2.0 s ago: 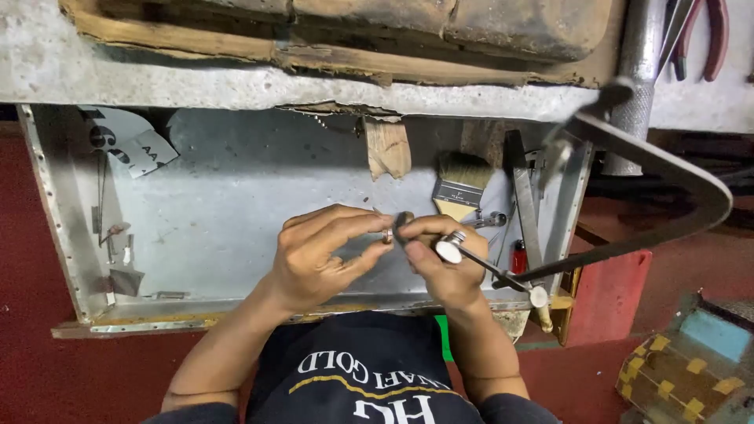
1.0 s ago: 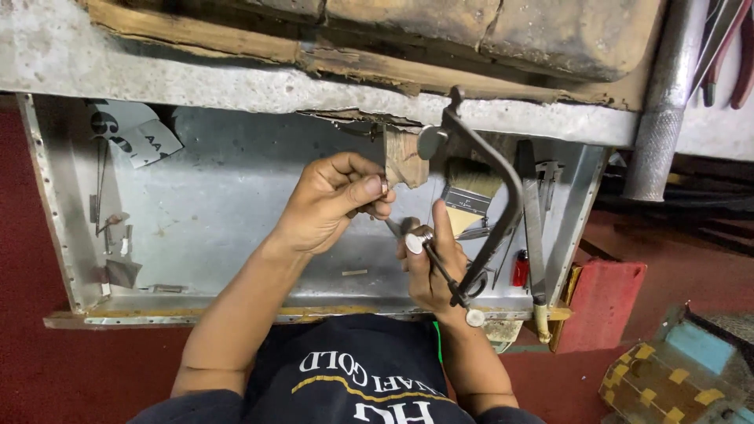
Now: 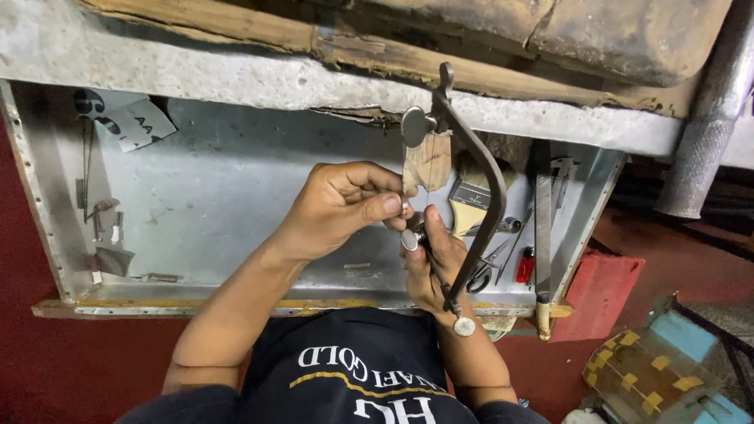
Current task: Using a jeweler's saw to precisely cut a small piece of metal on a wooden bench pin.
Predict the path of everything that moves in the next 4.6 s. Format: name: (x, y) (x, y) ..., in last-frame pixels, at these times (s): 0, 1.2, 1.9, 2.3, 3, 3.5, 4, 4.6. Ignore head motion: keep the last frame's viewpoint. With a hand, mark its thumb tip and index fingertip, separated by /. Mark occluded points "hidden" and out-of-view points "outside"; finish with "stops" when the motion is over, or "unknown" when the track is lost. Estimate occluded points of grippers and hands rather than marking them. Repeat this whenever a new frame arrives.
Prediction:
jeweler's saw: (483, 236) (475, 223) (453, 225) (452, 223) (449, 225) (448, 224) (453, 225) (458, 222)
right hand: (417, 248)/(430, 207) (408, 255)/(418, 219) (399, 250)/(409, 216) stops

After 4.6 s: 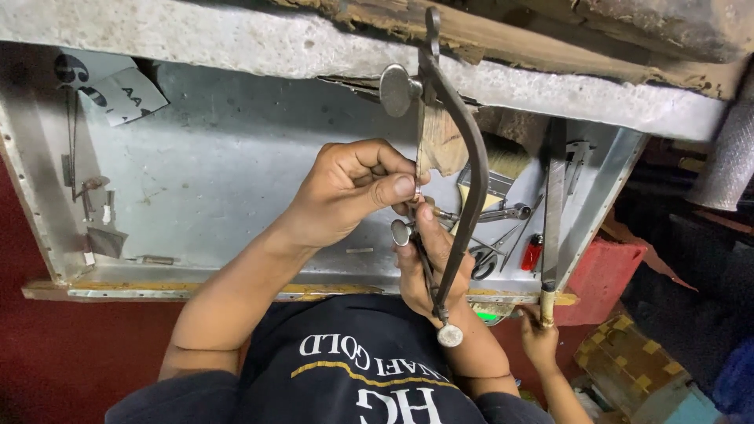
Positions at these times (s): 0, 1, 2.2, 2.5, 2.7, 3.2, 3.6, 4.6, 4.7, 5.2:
jeweler's saw: (472, 210) (473, 211) (503, 212) (500, 216) (498, 217) (493, 223) (490, 227) stops
right hand: (408, 238)/(425, 201) (406, 239)/(425, 202) (412, 242)/(424, 202) (408, 241)/(422, 202) (409, 243)/(423, 203) (410, 247)/(421, 209) (409, 249)/(422, 215) (407, 250)/(420, 220) (411, 248)/(421, 217) (411, 247)/(422, 214)

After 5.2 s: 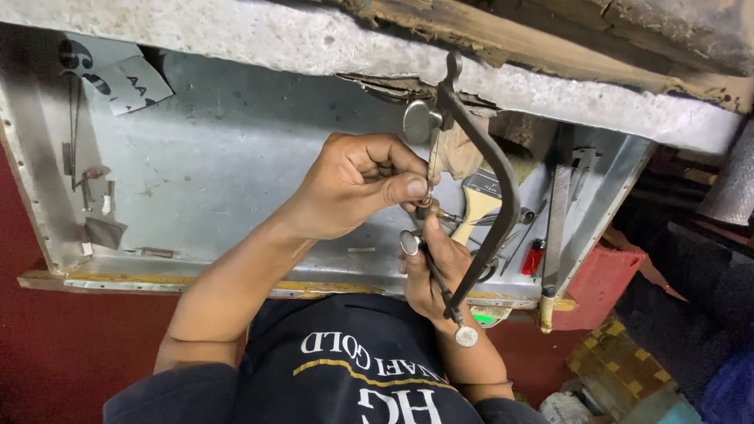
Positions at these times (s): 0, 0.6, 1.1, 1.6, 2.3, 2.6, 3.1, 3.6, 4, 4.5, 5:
jeweler's saw: (497, 233) (477, 226) (520, 220) (518, 220) (502, 229) (496, 240) (502, 225) (494, 240) (499, 230) stops

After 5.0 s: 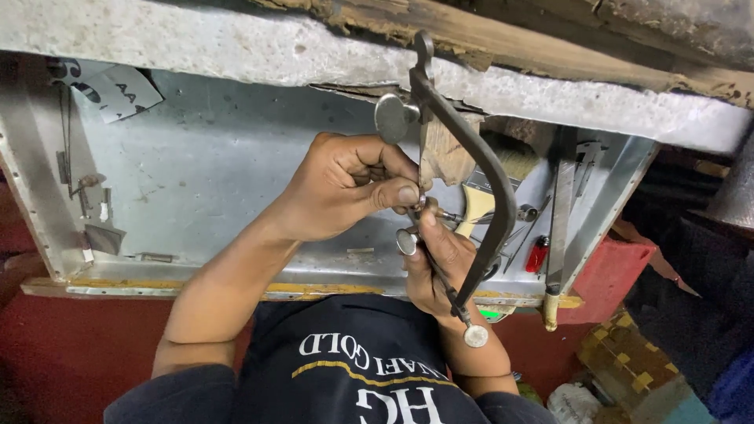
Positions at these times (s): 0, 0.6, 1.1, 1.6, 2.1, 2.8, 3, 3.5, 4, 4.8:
jeweler's saw: (494, 236) (492, 232) (490, 235) (485, 233) (487, 230) (487, 227) (485, 227) (486, 230) (482, 231) (478, 230)

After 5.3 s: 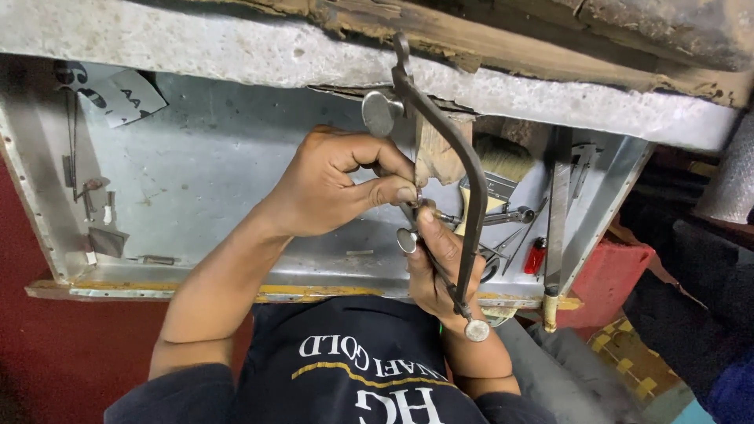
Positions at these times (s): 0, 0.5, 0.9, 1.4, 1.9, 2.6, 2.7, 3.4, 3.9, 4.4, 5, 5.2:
jeweler's saw: (472, 231) (466, 239) (658, 264) (678, 304) (566, 243) (477, 205) (475, 204) (471, 218) (478, 220) (473, 212) (471, 216) (469, 233)
small metal ring: (418, 198) (420, 198) (414, 205) (412, 245) (408, 177) (411, 179) (413, 179) (413, 182) stops
left hand: (416, 186)/(417, 186) (416, 189)/(417, 187) (411, 195)/(417, 194) (412, 236)/(422, 231) (401, 173)/(406, 160) (408, 174)/(411, 165) stops
right hand: (412, 243)/(420, 211) (418, 247)/(424, 212) (450, 238)/(466, 207) (432, 251)/(446, 244) (447, 243)/(469, 209) (411, 226)/(415, 196) (412, 225)/(417, 194) (412, 236)/(415, 206) (411, 233)/(414, 202) (411, 228)/(411, 196) (415, 233)/(415, 202) (418, 243)/(417, 210)

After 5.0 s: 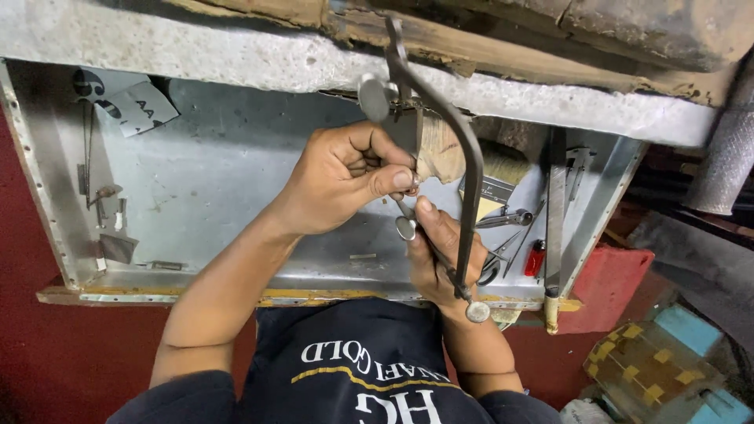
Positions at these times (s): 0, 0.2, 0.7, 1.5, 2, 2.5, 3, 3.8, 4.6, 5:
jeweler's saw: (470, 212) (469, 229) (465, 227) (460, 217) (460, 222) (467, 197) (636, 255) (691, 271) (478, 206) (484, 197)
small metal ring: (415, 181) (415, 183) (414, 182) (413, 181) (414, 182) (414, 180) (420, 265) (423, 249) (410, 177) (414, 183)
left hand: (409, 174)/(410, 165) (407, 176)/(409, 166) (409, 177)/(410, 165) (408, 176)/(406, 168) (411, 175)/(407, 162) (414, 176)/(411, 167) (423, 261)/(427, 250) (417, 249)/(421, 231) (406, 171)/(410, 164) (410, 176)/(411, 168)
right hand: (417, 230)/(416, 200) (420, 240)/(418, 208) (420, 238)/(419, 207) (417, 232)/(412, 198) (422, 235)/(416, 205) (422, 227)/(414, 193) (450, 203)/(480, 196) (425, 258)/(423, 249) (420, 227)/(424, 198) (420, 224)/(423, 193)

